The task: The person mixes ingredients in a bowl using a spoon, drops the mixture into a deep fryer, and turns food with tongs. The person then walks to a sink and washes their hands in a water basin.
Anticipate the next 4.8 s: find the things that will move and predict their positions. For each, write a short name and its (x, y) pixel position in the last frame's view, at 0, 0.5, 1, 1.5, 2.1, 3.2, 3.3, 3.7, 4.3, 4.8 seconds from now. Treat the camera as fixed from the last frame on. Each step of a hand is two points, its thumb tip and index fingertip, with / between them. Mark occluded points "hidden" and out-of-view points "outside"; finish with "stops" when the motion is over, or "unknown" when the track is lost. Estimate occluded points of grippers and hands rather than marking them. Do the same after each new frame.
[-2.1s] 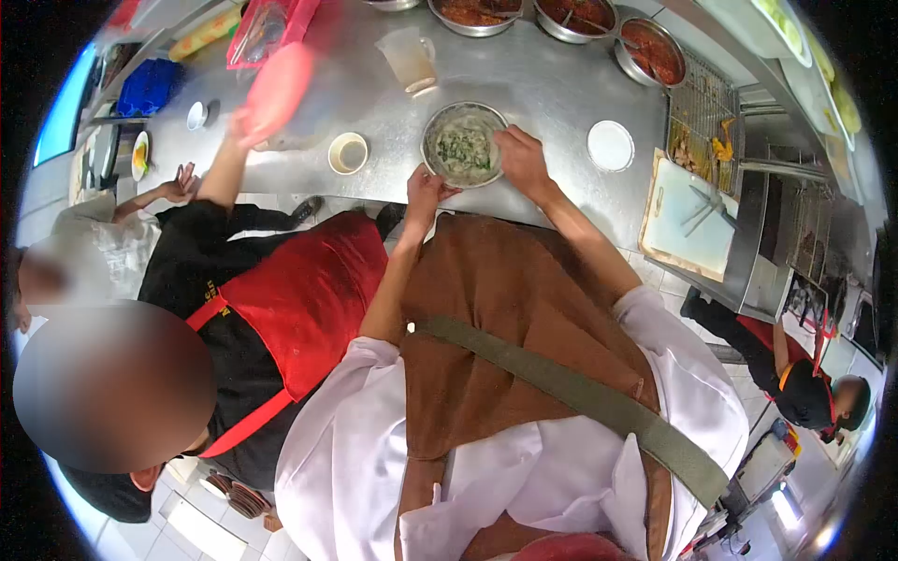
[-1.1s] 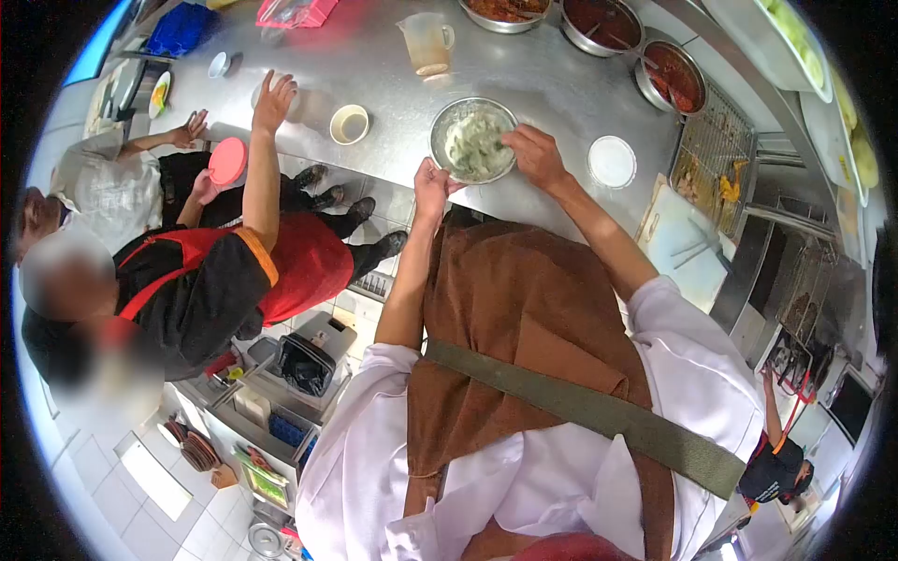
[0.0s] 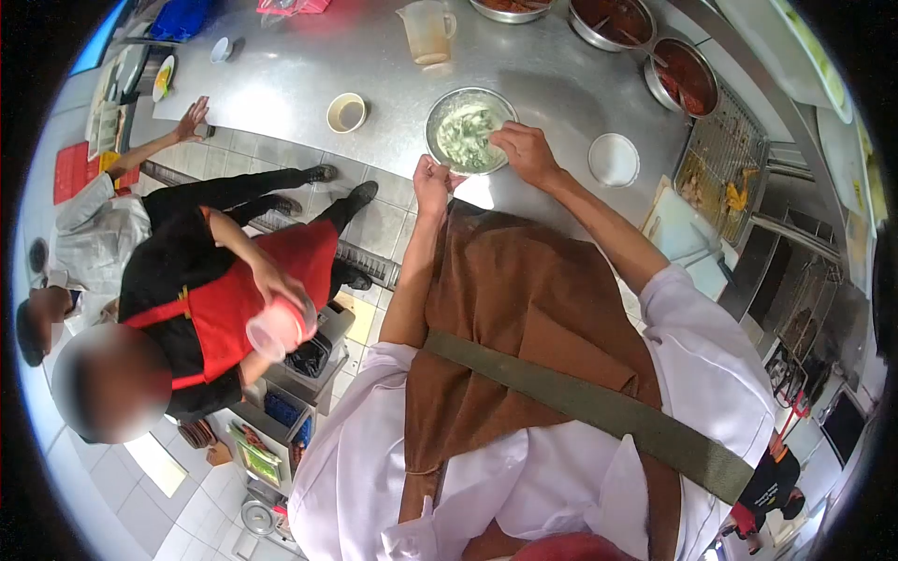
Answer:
metal spoon: (485, 136) (506, 115) (506, 110) (490, 125) (503, 131) (508, 117) (511, 132) (506, 111) (492, 93) (500, 115)
right hand: (502, 140)/(495, 138) (517, 114)/(513, 113) (516, 106)/(517, 110) (499, 130)/(494, 127) (520, 132)/(514, 132) (519, 128)/(520, 126) (522, 128)/(522, 129) (531, 107)/(527, 107) (530, 100)/(523, 92) (515, 117)/(509, 112)

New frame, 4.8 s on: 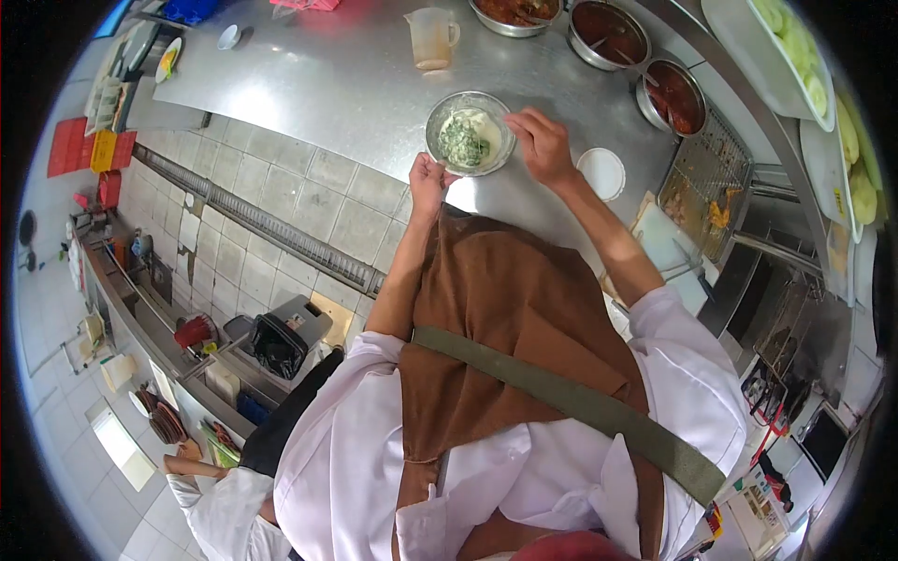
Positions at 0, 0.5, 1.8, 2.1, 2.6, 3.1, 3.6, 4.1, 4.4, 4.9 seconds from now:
steel mixing bowl with batter: (470, 133) (467, 132) (468, 138) (468, 135) (459, 136) stops
metal spoon: (495, 119) (497, 118) (504, 141) (499, 151) (489, 137) (492, 133) (493, 120) (486, 124) (485, 128) (478, 108)
left hand: (441, 158)/(439, 162) (442, 161)/(437, 164) (448, 169)/(443, 172) (453, 172)/(449, 173) (442, 171)/(439, 174) (441, 171)/(432, 178) (438, 172)/(435, 166) stops
right hand: (510, 123)/(505, 117) (512, 127)/(509, 125) (516, 144)/(516, 143) (516, 148)/(513, 147) (507, 124)/(502, 124) (510, 128)/(502, 130) (513, 122)/(505, 125) (510, 132)/(499, 127) (511, 141)/(498, 133) (503, 114)/(494, 109)

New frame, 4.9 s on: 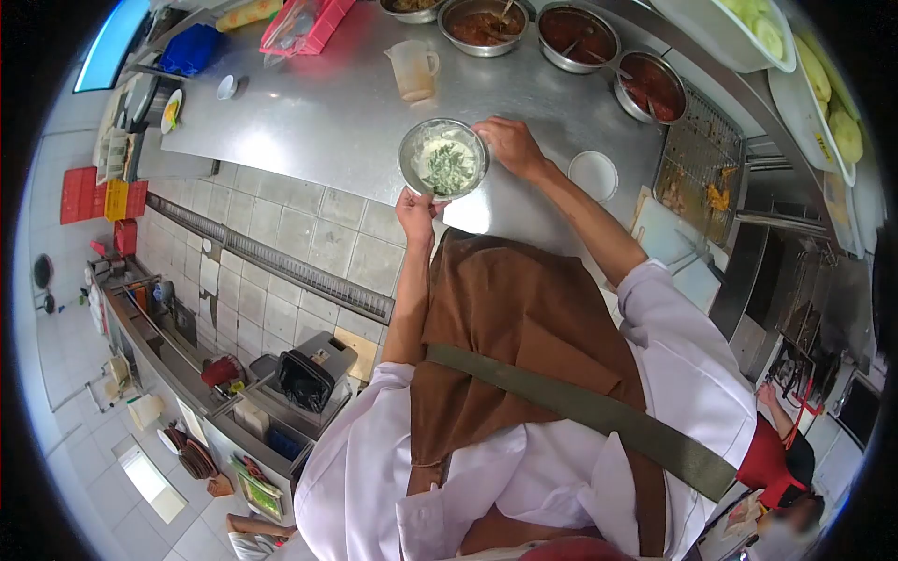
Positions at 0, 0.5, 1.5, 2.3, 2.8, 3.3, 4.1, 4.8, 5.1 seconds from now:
steel mixing bowl with batter: (443, 158) (443, 161) (447, 160) (450, 162) (452, 160) (453, 164) (453, 155) (461, 159) (462, 159)
metal spoon: (462, 130) (474, 142) (463, 145) (456, 160) (469, 157) (467, 170) (464, 170) (475, 150) (477, 162)
left hand: (431, 191)/(429, 185) (428, 194)/(427, 191) (432, 195)/(429, 192) (434, 196)/(434, 190) (438, 194)/(438, 186) (439, 197)/(439, 187) (441, 188)/(439, 180) (447, 191)/(447, 180) (447, 191)/(447, 182)
right hand: (485, 133)/(477, 128) (493, 148)/(485, 144) (483, 140)/(474, 143) (479, 157)/(469, 158) (484, 156)/(478, 154) (484, 166)/(477, 169) (479, 168)/(473, 166) (488, 153)/(482, 148) (501, 163)/(494, 161)

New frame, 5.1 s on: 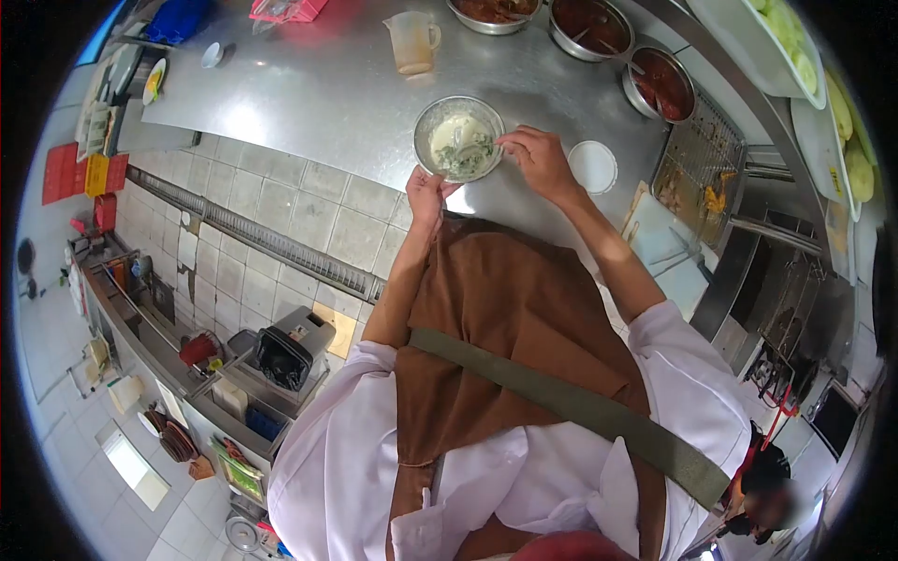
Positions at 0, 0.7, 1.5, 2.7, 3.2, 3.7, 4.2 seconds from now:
metal spoon: (478, 144) (469, 117) (457, 78) (487, 135) (479, 122) (470, 150) (470, 166)
right hand: (505, 149)/(497, 145) (481, 109)/(476, 111) (498, 68)/(488, 63) (500, 130)/(501, 133) (496, 128)/(492, 121) (490, 151)/(483, 150) (491, 173)/(481, 167)

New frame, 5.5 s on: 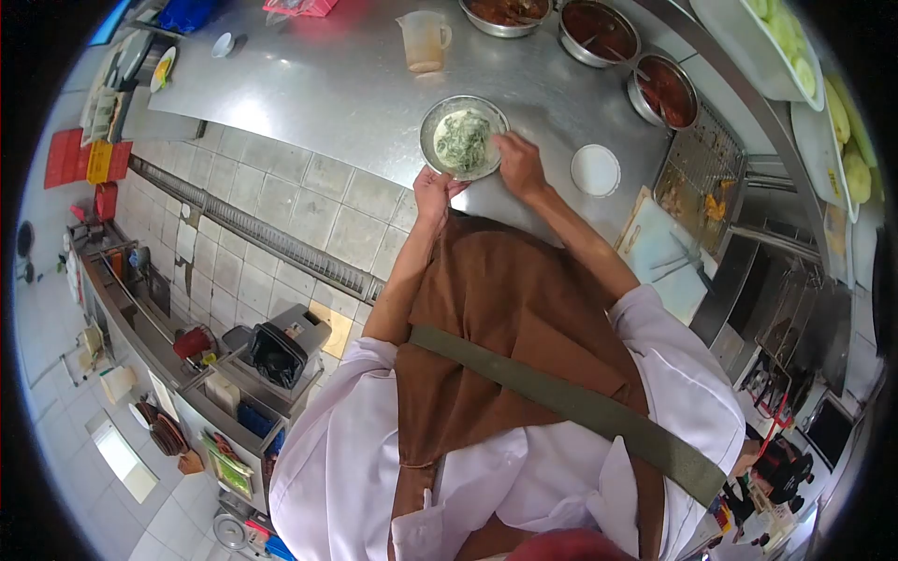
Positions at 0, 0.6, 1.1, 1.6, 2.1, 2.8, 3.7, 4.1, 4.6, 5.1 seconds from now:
steel mixing bowl with batter: (464, 137) (466, 138) (466, 139) (470, 139) (467, 141) (475, 136) (474, 114) (470, 126) (462, 128) (464, 131)
metal spoon: (484, 137) (474, 134) (494, 145) (494, 135) (480, 148) (482, 149) (486, 125) (497, 132) (473, 151) (479, 156)
left hand: (450, 171)/(451, 163) (449, 172)/(451, 164) (449, 175)/(453, 167) (450, 174)/(452, 177) (439, 143)/(446, 148) (439, 150)/(458, 139) (437, 137)/(458, 130) (433, 148)/(454, 145) (429, 149)/(449, 144) (428, 155)/(449, 136)
right hand: (501, 148)/(493, 141) (491, 142)/(484, 137) (510, 159)/(510, 156) (498, 153)/(498, 152) (484, 161)/(489, 165) (483, 175)/(488, 175) (494, 157)/(495, 145) (509, 160)/(510, 152) (489, 177)/(491, 171) (477, 184)/(483, 186)

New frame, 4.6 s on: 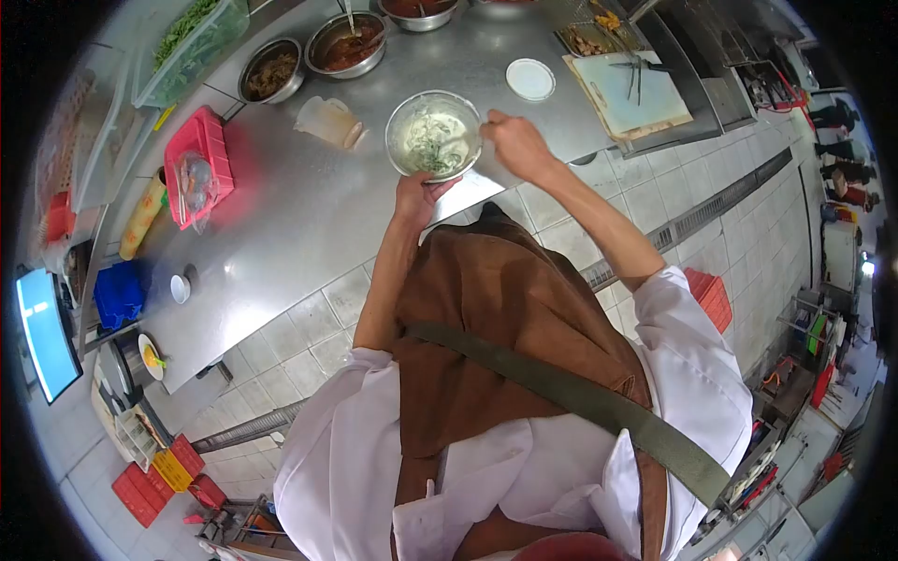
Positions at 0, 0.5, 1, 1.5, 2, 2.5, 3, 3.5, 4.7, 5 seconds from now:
steel mixing bowl with batter: (434, 136) (438, 136) (432, 130) (432, 131) (431, 131) (432, 134) (444, 139) (468, 141) (483, 134) (494, 138)
metal spoon: (464, 136) (470, 137) (463, 114) (445, 68) (439, 53) (458, 104) (466, 128) (498, 137) (541, 153) (545, 145)
left hand: (431, 171)/(436, 157) (435, 174)/(430, 151) (430, 167)/(430, 149) (429, 167)/(428, 150) (429, 169)/(432, 153) (428, 168)/(432, 153) (439, 173)/(445, 160) (457, 171)/(464, 164) (479, 162)/(485, 154) (495, 168)/(499, 157)
right hand: (494, 139)/(490, 135) (490, 154)/(494, 152) (499, 107)/(494, 103) (503, 60)/(493, 55) (512, 53)/(498, 44) (503, 99)/(476, 93) (481, 143)/(477, 135) (507, 151)/(507, 146) (546, 173)/(545, 168) (557, 163)/(554, 155)

